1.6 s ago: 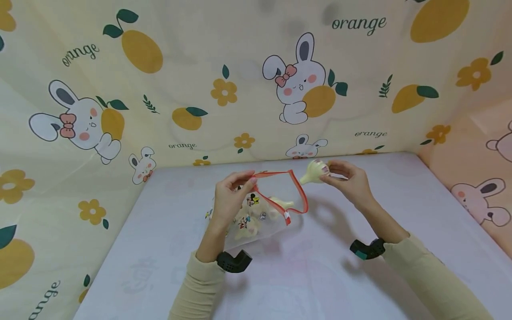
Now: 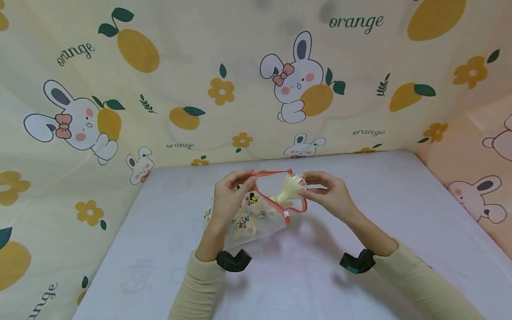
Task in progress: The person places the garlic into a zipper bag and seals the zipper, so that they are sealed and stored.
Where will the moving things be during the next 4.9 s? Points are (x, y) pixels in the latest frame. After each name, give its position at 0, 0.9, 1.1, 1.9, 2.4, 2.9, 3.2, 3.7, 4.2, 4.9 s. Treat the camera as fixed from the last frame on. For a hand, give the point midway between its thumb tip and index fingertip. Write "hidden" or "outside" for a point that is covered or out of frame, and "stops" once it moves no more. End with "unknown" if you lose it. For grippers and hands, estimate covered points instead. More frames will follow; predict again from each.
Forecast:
white garlic bulb: (292, 187) (279, 192) (278, 192) (272, 193) hidden hidden hidden hidden hidden hidden
left hand: (259, 175) (259, 175) (259, 175) (259, 176) (260, 176) (260, 176) (259, 176) (260, 176) (260, 178) (269, 185)
right hand: (305, 184) (290, 188) (288, 188) (279, 190) (283, 190) (299, 192) (308, 194) (315, 199) (308, 210) (308, 209)

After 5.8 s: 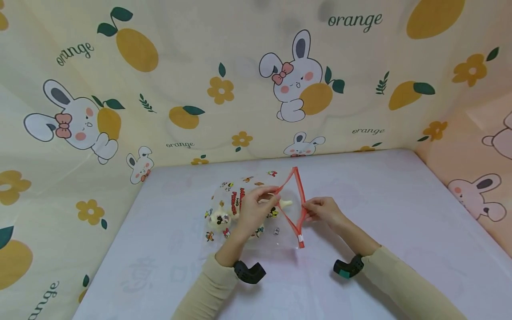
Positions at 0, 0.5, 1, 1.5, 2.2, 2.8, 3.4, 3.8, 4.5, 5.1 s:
left hand: (285, 192) (294, 198) (300, 204) (304, 208) (308, 230) (313, 271) (317, 270) (318, 261) (321, 256) (322, 258)
right hand: (307, 206) (307, 205) (307, 204) (306, 204) (315, 219) (318, 241) (317, 257) stops

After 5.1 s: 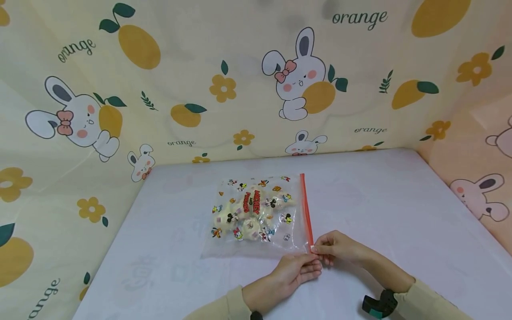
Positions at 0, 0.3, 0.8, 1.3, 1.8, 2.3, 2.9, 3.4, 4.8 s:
clear cartoon-print bag with red zipper: (257, 215) (257, 215) (257, 214) (256, 215) (256, 214) (254, 211) (249, 206) stops
left hand: (324, 257) (323, 256) (323, 255) (321, 256) (323, 254) (321, 247) (314, 239) stops
right hand: (319, 254) (318, 254) (318, 252) (314, 244) (312, 238) (309, 232) (304, 224) (303, 221) (302, 213)

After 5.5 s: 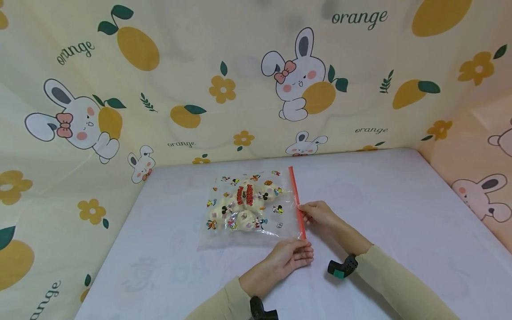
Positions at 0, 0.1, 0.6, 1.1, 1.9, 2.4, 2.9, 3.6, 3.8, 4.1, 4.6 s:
right hand: (302, 211) (302, 211) (302, 208) (302, 206) (302, 201) (301, 197) (301, 194) (301, 190) (301, 189) (301, 188) (303, 183)

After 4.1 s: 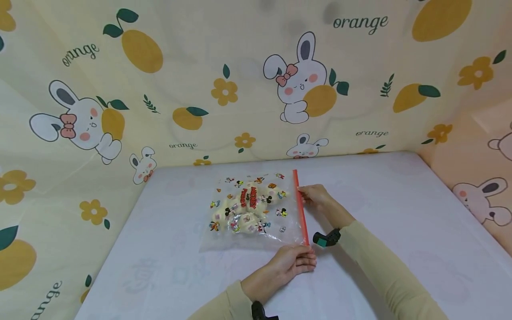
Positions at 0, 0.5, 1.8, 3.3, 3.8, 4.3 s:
clear cartoon-print bag with red zipper: (254, 209) (256, 207) (259, 209) (260, 212) stops
left hand: (319, 248) (320, 246) (324, 249) (326, 256) (327, 259) (332, 252)
right hand: (302, 190) (304, 186) (308, 183) (310, 180) (311, 177) (314, 184)

